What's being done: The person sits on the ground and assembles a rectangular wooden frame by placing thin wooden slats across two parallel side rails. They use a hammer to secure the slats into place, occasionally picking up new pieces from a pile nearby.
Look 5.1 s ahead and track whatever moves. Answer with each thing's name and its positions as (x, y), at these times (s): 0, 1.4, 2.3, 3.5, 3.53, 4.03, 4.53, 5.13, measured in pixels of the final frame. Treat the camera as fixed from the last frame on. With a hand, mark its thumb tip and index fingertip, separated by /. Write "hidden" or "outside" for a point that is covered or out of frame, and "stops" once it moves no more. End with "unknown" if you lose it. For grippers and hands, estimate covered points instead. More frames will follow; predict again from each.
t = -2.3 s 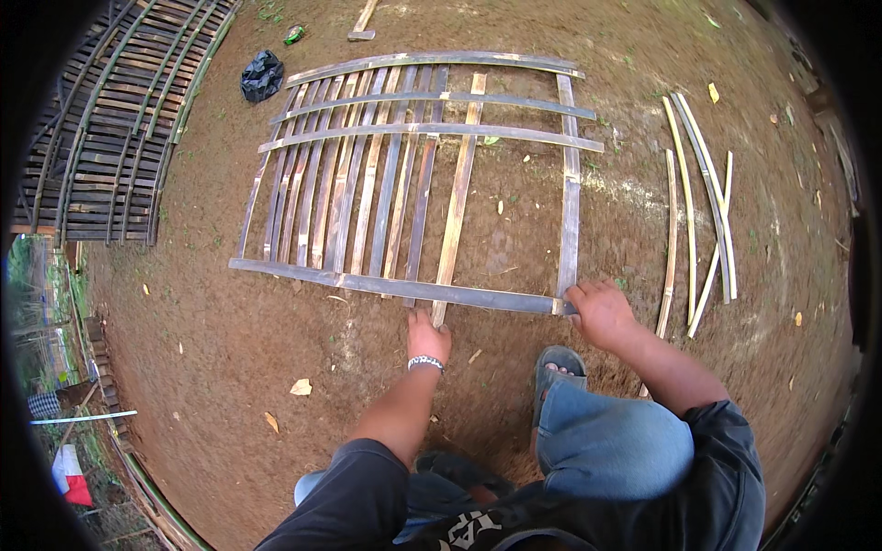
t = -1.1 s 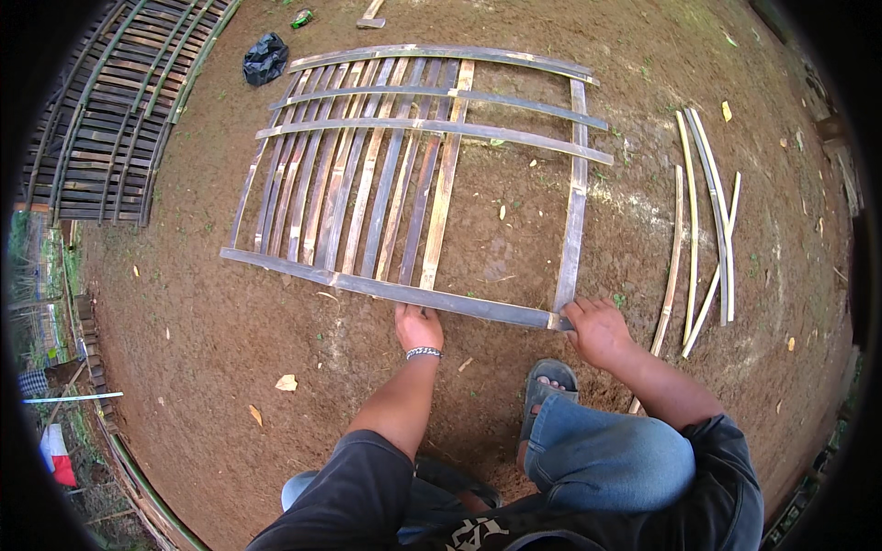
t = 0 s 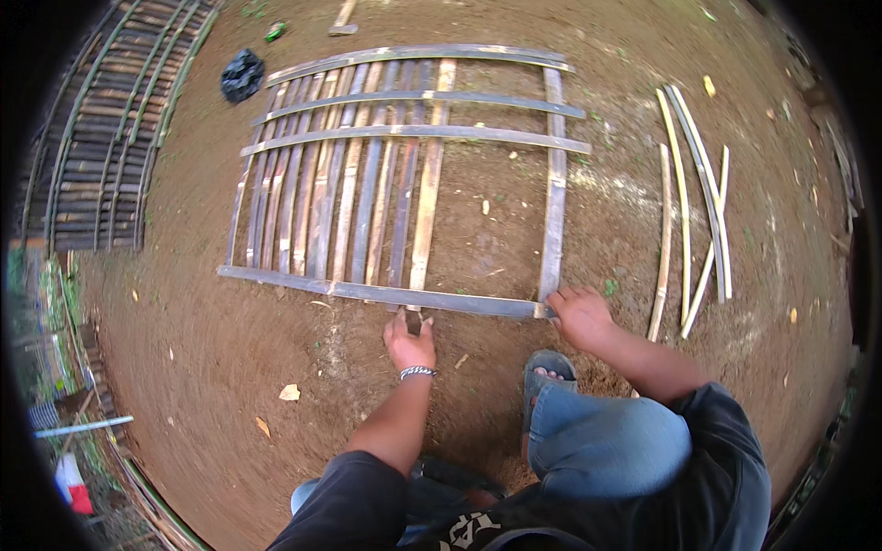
gray bamboo slat: (708, 190) (703, 187) (573, 315) (519, 289) (516, 290) (527, 302) (484, 419) (411, 327)
left hand: (425, 324)/(401, 312) (431, 386)/(429, 370) (390, 357)/(379, 336) (461, 387)/(490, 370) (456, 384)/(490, 370) (452, 436)/(459, 406) (330, 494)/(337, 478) (344, 442)/(337, 425)
right hand: (555, 323)/(554, 305) (704, 287)/(708, 285) (679, 280)/(691, 262) (555, 326)/(559, 298) (555, 325)/(559, 297) (554, 310)/(550, 293) (573, 318)/(570, 297) (586, 321)/(583, 298)

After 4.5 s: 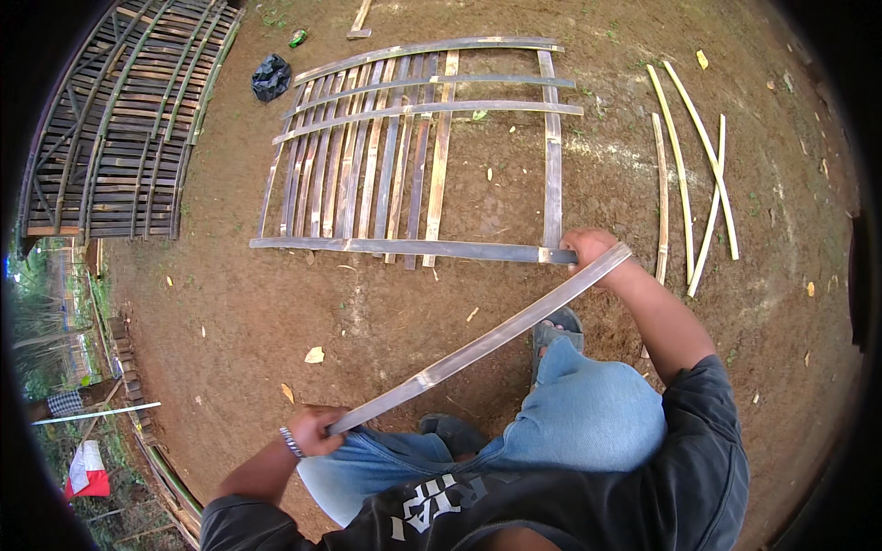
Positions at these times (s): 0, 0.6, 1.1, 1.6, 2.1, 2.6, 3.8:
gray bamboo slat: (482, 344) (423, 272) (466, 170) (460, 157) (460, 153) (459, 153) (457, 162)
left hand: (340, 437)/(348, 421) (359, 391)/(354, 376) (456, 268)/(445, 261) (460, 263)/(447, 251) (460, 256)/(446, 240) (457, 266)/(446, 256) (440, 348)/(436, 334)
right hand: (574, 269)/(570, 250) (582, 266)/(578, 245) (583, 269)/(579, 250) (580, 272)/(576, 253) (576, 277)/(572, 258) (572, 279)/(568, 260) (727, 248)/(734, 236)

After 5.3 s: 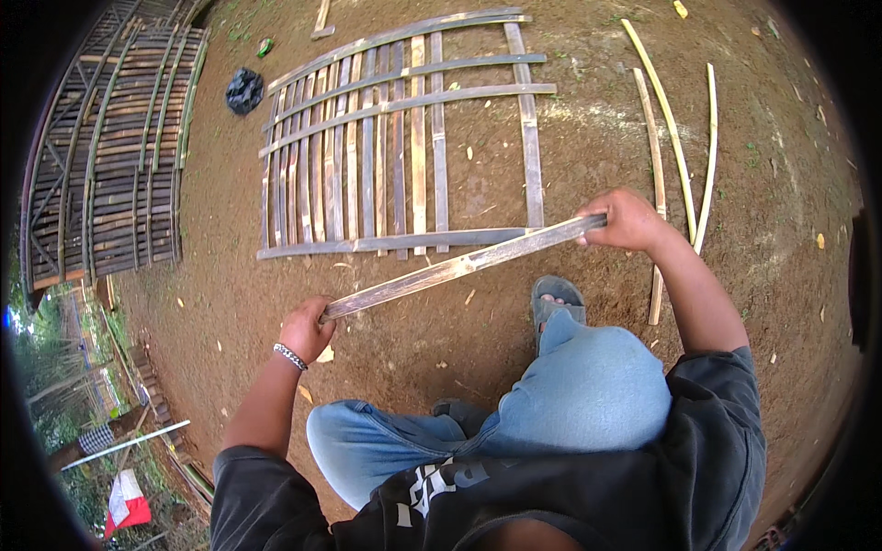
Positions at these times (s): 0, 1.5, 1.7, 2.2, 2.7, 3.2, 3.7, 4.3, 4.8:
mottled brown bamboo slat: (466, 263) (358, 263) (365, 229) (431, 242) (456, 294) (437, 277) (471, 165) (466, 149) (462, 159)
left hand: (332, 323)/(329, 303) (450, 290)/(436, 269) (445, 265)/(435, 249) (426, 330)/(419, 319) (365, 394)/(363, 375) (392, 379)/(387, 365) (467, 285)/(449, 262) (479, 280)/(463, 276) (481, 290)/(466, 287)
right hand: (584, 243)/(581, 223) (529, 301)/(523, 282) (509, 309)/(494, 290) (557, 242)/(542, 224) (560, 242)/(554, 221) (566, 238)/(554, 220) (564, 242)/(554, 224) stops

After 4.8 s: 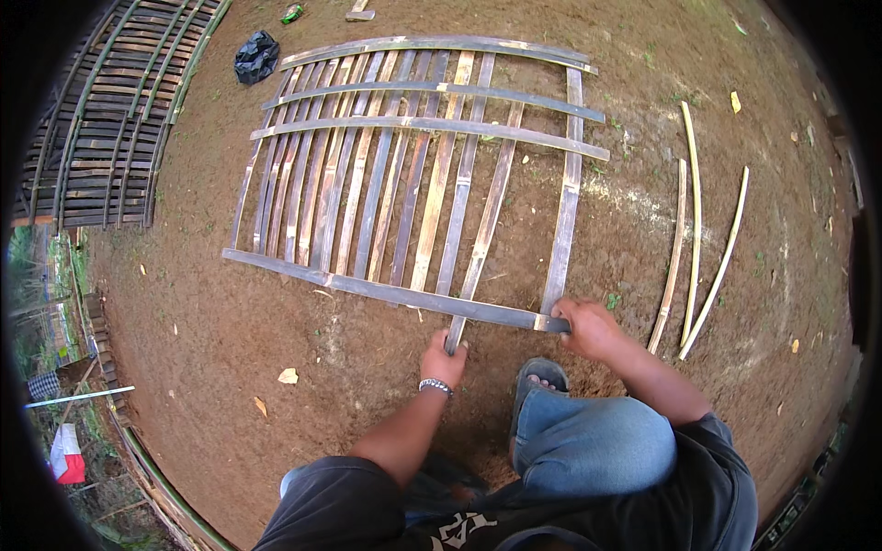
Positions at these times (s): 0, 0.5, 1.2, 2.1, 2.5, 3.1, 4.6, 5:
mottled brown bamboo slat: (489, 220) (487, 192) (486, 185) stops
narrow pale bamboo slat: (725, 264) (725, 264) (725, 264) (725, 264) (725, 264) (725, 264) (700, 285) (585, 247)
left hand: (467, 349)/(452, 341) (473, 326)/(457, 315) (460, 312)/(456, 310) (460, 308)/(455, 305) (459, 302)/(457, 303) (457, 340)/(435, 333) (514, 373)/(507, 355) (503, 335)/(522, 296)
right hand: (567, 336)/(562, 315) (567, 335)/(562, 316) (566, 335)/(561, 315) (567, 335)/(562, 317) (566, 333)/(560, 316) (560, 333)/(561, 317) (637, 353)/(630, 347) (598, 401)/(594, 394)

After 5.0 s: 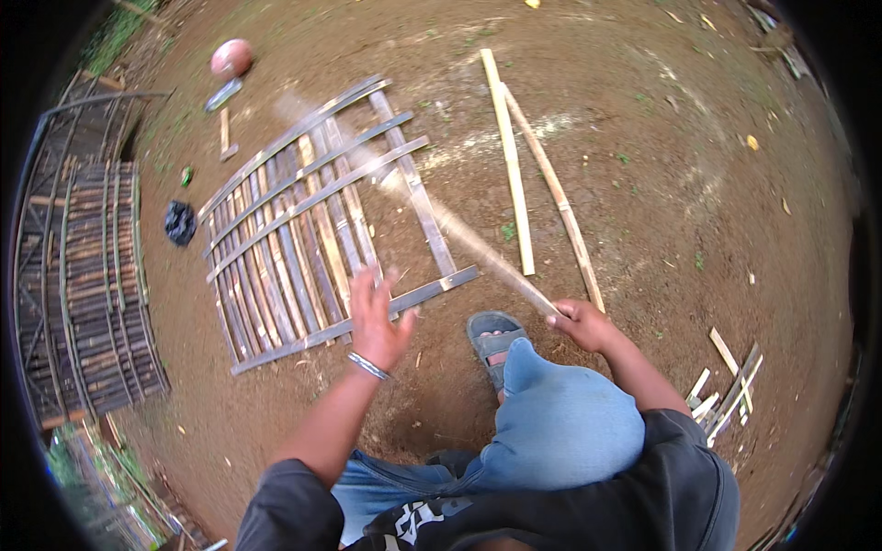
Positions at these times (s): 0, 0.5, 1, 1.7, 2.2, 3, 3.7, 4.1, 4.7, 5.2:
narrow pale bamboo slat: (434, 209) (402, 324) (377, 404) (388, 344) (368, 224) (376, 208) stops
curved tan bamboo slat: (562, 202) (562, 202) (562, 202) (562, 202) (562, 202) (562, 202) (562, 202) (562, 202) (565, 202) (599, 221)
left hand: (407, 313)/(389, 275) (325, 429)/(315, 426) (333, 515)/(326, 505) (383, 449)/(372, 433) (418, 314)/(409, 313) (424, 287)/(407, 285) (428, 314)/(408, 308) (444, 355)/(432, 344) (429, 355)/(421, 346) (445, 349)/(439, 339)
right hand: (547, 319)/(545, 316) (524, 204)/(515, 201) (482, 281)/(468, 267) (473, 279)/(467, 264) (479, 283)/(471, 266) (482, 283)/(473, 268) (483, 284)/(475, 270) (493, 261)/(489, 250) (577, 239)/(586, 222) (611, 259)/(621, 245)

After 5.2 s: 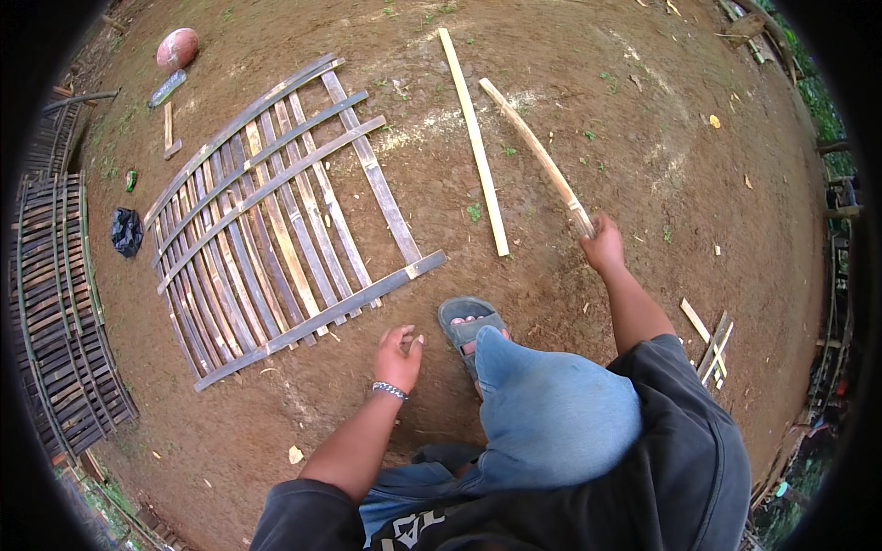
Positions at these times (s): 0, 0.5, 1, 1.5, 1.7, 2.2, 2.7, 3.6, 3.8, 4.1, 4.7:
bamboo slat frame: (276, 227) (276, 227) (276, 227) (276, 227) (276, 227) (276, 227) (276, 227) (260, 230) stops
bamboo slat with yellow and dark sides: (475, 141) (477, 136) (485, 144) (445, 162) (384, 254) (360, 312) (339, 384) (355, 383) (363, 286) (337, 209) (347, 193)
left hand: (419, 341)/(411, 331) (427, 349)/(419, 336) (416, 352)/(407, 340) (397, 334)/(383, 313) (312, 324)/(287, 282) (323, 464)/(311, 455) (344, 533)/(326, 509) (370, 485)/(352, 457) (397, 411)/(370, 380) (405, 312)/(382, 292) (416, 309)/(413, 303)
right hand: (584, 237)/(592, 223) (495, 244)/(507, 228) (494, 235)/(492, 228) (498, 261)/(489, 250) (513, 272)/(498, 267) (463, 206)/(460, 198) (446, 260)/(434, 249) (447, 264)/(434, 245) (447, 261)/(434, 244) (450, 264)/(436, 250) (452, 265)/(438, 251)

